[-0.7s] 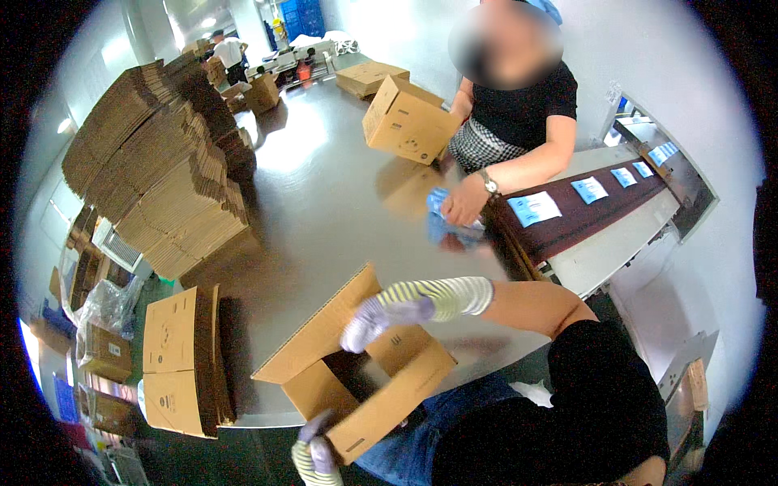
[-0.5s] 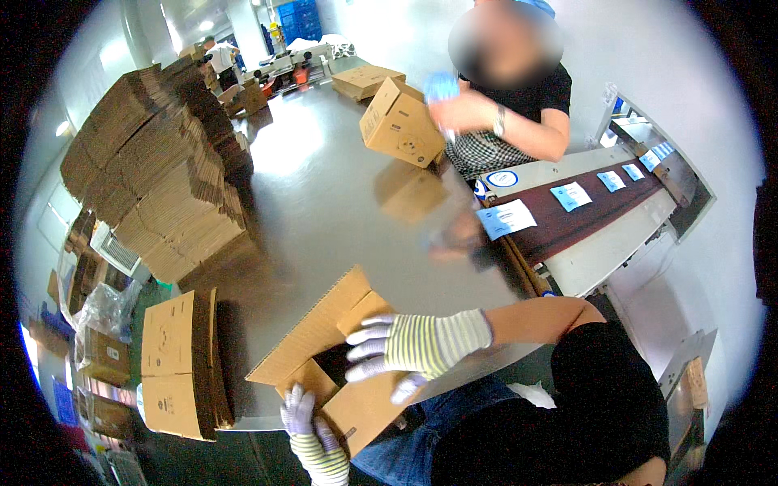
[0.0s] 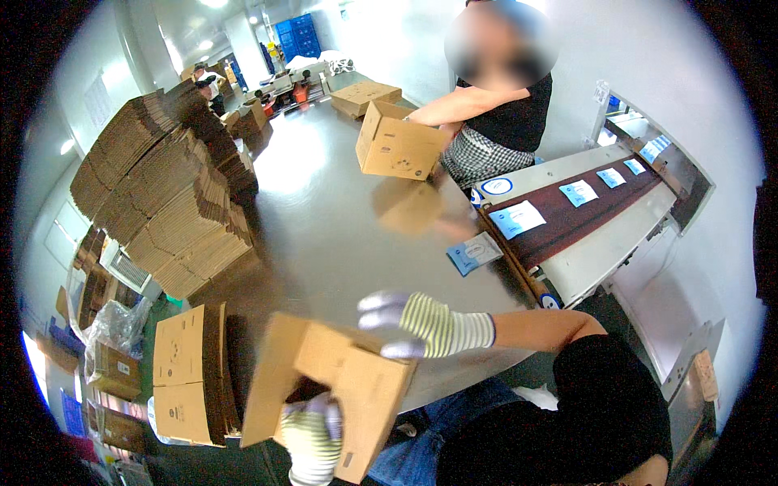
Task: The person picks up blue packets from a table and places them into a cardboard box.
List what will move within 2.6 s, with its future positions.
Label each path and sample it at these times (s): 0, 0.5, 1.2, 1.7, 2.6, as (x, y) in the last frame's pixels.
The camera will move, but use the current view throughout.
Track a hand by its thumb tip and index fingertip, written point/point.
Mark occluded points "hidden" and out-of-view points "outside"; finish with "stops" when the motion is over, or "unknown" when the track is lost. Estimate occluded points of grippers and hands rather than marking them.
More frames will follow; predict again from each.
open brown cardboard box: (328, 391) (327, 367) (346, 378) (329, 371) (327, 367)
left hand: (334, 409)/(323, 396) (337, 423)/(334, 402) (334, 442)/(320, 425) (354, 428)/(340, 424) (347, 426)/(342, 421)
right hand: (385, 354)/(367, 325) (322, 377)/(328, 329) (368, 388)/(374, 365) (331, 341)/(327, 345) (329, 336)/(326, 344)

